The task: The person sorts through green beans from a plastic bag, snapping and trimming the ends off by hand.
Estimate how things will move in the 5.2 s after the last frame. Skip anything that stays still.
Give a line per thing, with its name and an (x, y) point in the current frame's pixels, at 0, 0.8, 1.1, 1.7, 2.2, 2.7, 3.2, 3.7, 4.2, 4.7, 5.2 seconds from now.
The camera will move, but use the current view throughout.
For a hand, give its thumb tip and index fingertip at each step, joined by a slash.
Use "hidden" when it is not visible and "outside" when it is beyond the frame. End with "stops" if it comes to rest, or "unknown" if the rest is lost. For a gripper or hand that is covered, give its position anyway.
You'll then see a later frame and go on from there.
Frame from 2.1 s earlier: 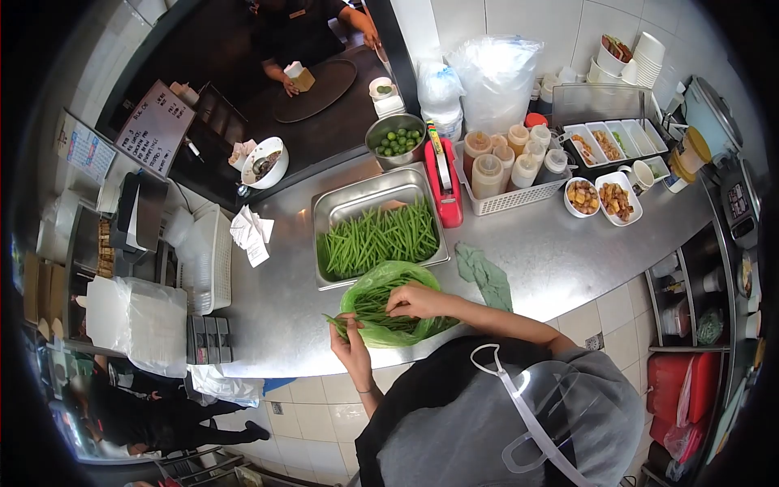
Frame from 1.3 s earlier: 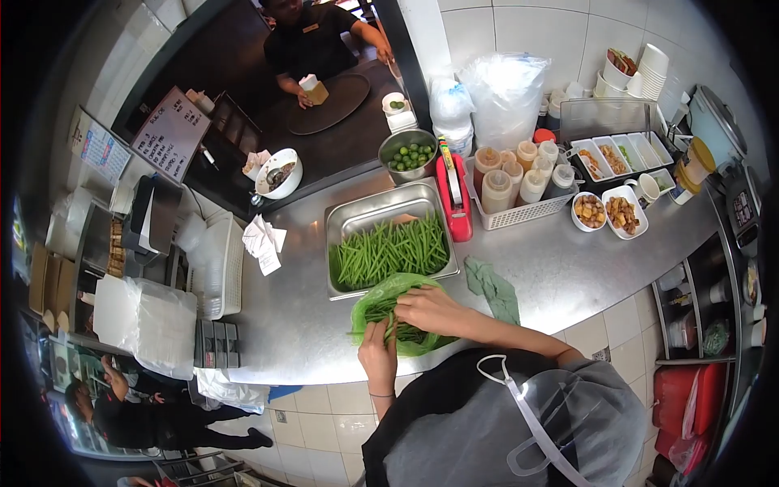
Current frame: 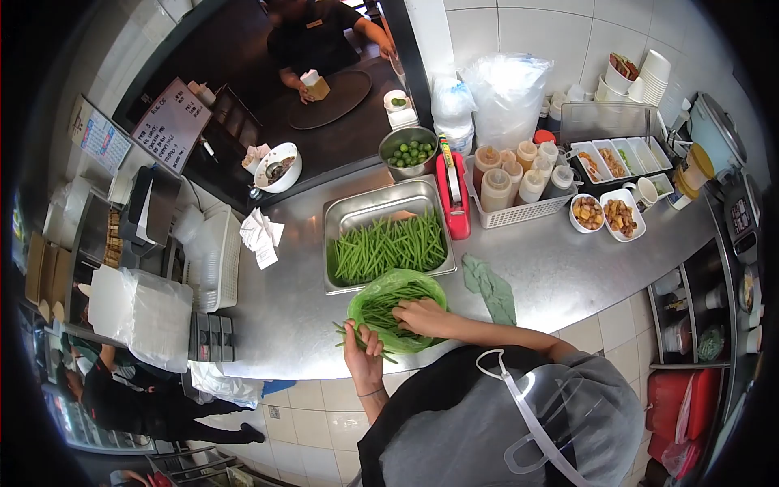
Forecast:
handful of green beans: (363, 342) (368, 332) (351, 330) (363, 323) (348, 324) (362, 328) (339, 342) (370, 348) (379, 323) stops
pale green bean pod: hidden hidden hidden hidden (387, 309) (383, 311) (345, 141) (356, 138) stops
left hand: (344, 323)/(354, 320) (377, 317)/(375, 316) (360, 315)/(360, 316) (371, 312)/(363, 312) (361, 309)/(361, 313) (373, 310)/(375, 309) (351, 326)/(351, 321) (383, 342)/(377, 338) (389, 315)/(383, 308) (399, 316)/(396, 317) (399, 316)/(395, 315)
right hand: (403, 325)/(402, 316) (393, 308)/(395, 304) (401, 288)/(399, 281) (398, 304)/(399, 303) (398, 301)/(397, 301) (393, 301)/(388, 299) (341, 206)/(336, 198) (408, 297)/(407, 297) (394, 296)/(398, 286) (398, 300)/(396, 295) (393, 294)/(399, 295)

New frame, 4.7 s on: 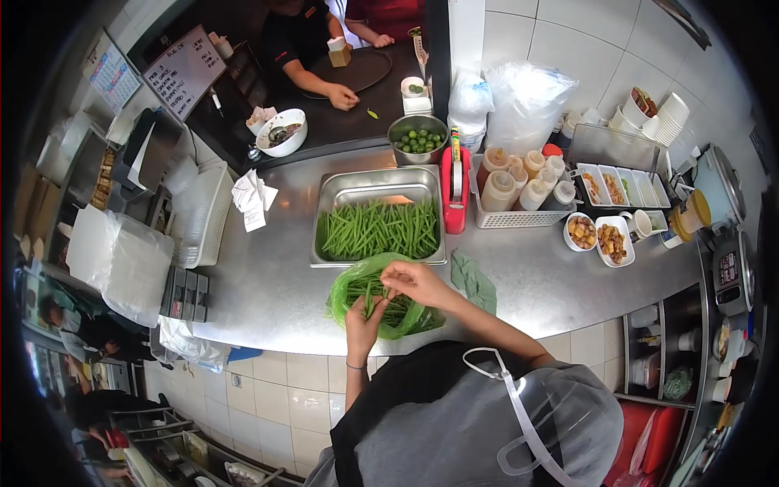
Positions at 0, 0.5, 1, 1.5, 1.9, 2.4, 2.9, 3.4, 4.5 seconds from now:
handful of green beans: (368, 304) (367, 306) (339, 311) (338, 305) (343, 318) (328, 326) (359, 349) (366, 318) (331, 316)
left hand: (383, 299)/(380, 300) (384, 298)/(380, 297) (347, 301)/(349, 299) (351, 292)/(355, 288) (347, 299)/(353, 293) (314, 302)/(325, 318) (366, 347)/(362, 342) (373, 314)/(370, 300) (341, 298)/(344, 296)
right hand: (387, 282)/(385, 277) (383, 276)/(388, 277) (379, 302)/(369, 294) (384, 288)/(380, 288) (378, 282)/(376, 283) (367, 314)/(368, 311) (422, 325)/(422, 325) (382, 305)/(386, 302) (386, 307)/(380, 307)

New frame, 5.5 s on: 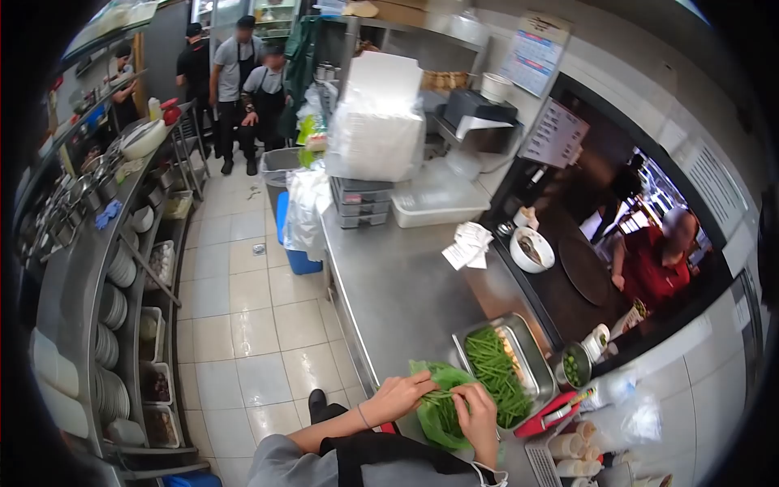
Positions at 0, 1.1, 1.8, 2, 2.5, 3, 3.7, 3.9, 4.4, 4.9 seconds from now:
handful of green beans: (432, 392) (248, 225) (242, 197) (223, 204) (198, 255) (250, 284) (402, 366) (419, 375) (485, 367) hidden
left hand: (421, 396)/(433, 384) (249, 228)/(248, 226) (236, 196)/(236, 195) (222, 206)/(222, 205) (202, 257)/(203, 256) (260, 290)/(257, 293) (419, 350)/(413, 363) (435, 354)/(433, 365) (500, 352)/(504, 352) (522, 351)/(519, 329)
right hand: (456, 394)/(457, 391) (260, 219)/(261, 218) (248, 195)/(250, 195) (231, 196)/(231, 195) (205, 242)/(208, 242) (264, 280)/(269, 283) (461, 405)/(465, 405) (453, 416)/(460, 409) (447, 418)/(462, 409) (446, 413)/(457, 407)

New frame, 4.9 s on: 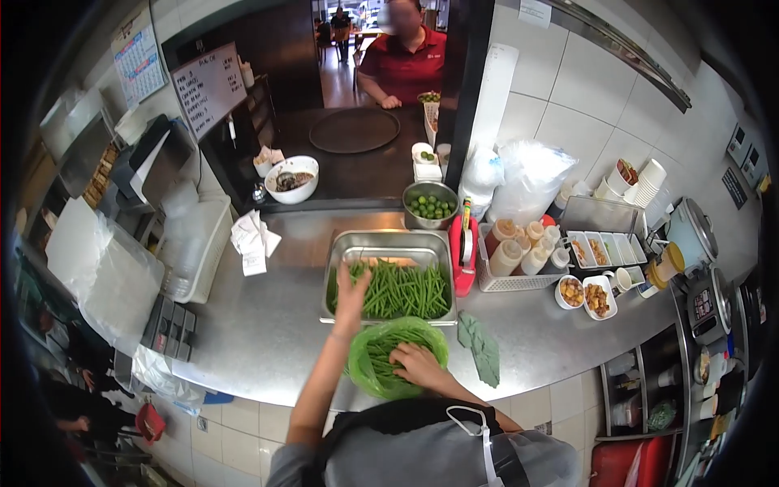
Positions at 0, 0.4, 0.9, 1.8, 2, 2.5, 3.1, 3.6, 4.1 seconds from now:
handful of green beans: hidden hidden hidden (390, 355) (392, 353) (381, 358) (357, 355) (371, 361) (360, 363)
left hand: (367, 270)/(346, 255) (385, 369)/(383, 352) (385, 375)/(382, 358) (383, 361)/(379, 356) (386, 365)/(382, 356) (379, 360)/(377, 350) (368, 358)/(357, 339) (382, 362)/(381, 358) (353, 340)/(358, 338)
right hand: (396, 370)/(394, 357) (394, 372)/(386, 358) (399, 366)/(389, 354) (401, 356)/(399, 351) (403, 345)/(407, 345) (399, 360)/(396, 356) (398, 365)/(394, 361) (394, 363)/(395, 357) (398, 358)/(391, 351)

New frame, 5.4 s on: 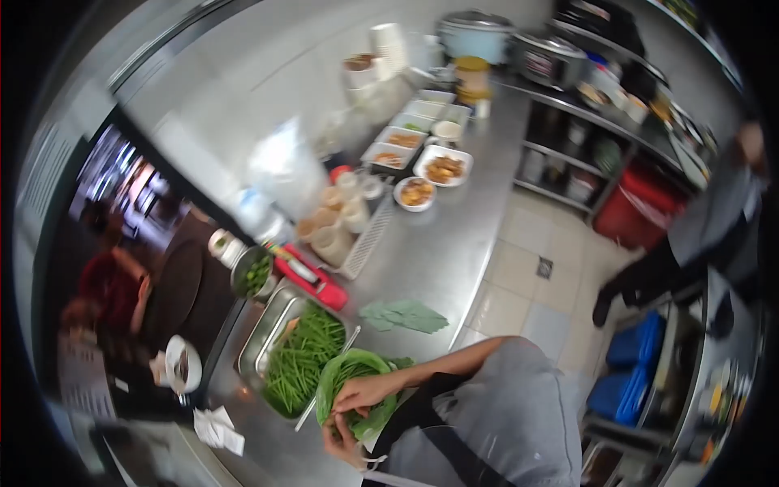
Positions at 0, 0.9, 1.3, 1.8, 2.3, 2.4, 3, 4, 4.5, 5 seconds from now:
handful of green beans: (340, 429) (330, 431) (335, 444) (355, 445) (333, 430) (340, 425) (330, 409) hidden hidden hidden
left hand: (341, 412)/(342, 410) (325, 418)/(324, 411) (307, 444)/(315, 443) (345, 438)/(343, 428) (332, 415)/(326, 413) (336, 414)/(331, 414) (331, 403)/(328, 400) (404, 432)/(388, 412) (383, 462)/(361, 444) (300, 434)/(288, 423)
right hand: (339, 407)/(338, 410) (346, 411)/(346, 407) (333, 407)/(331, 404) (359, 406)/(347, 402) (344, 398)/(343, 395) (351, 395)/(348, 391) (352, 411)/(346, 406) (370, 388)/(376, 376) (339, 418)/(340, 406) (357, 392)/(357, 385)

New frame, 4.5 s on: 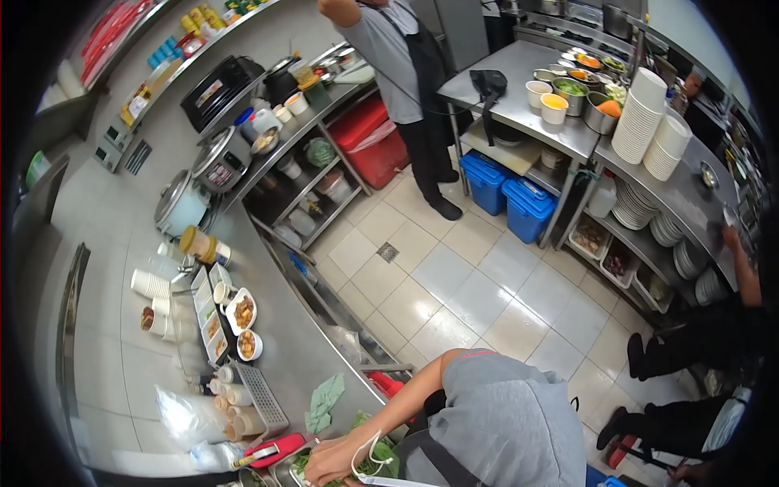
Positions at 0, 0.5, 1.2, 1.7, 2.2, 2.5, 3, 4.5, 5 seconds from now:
left hand: (372, 477)/(342, 482) outside outside unknown
right hand: (327, 484)/(321, 479) (363, 464)/(358, 461) (339, 476)/(342, 475) unknown

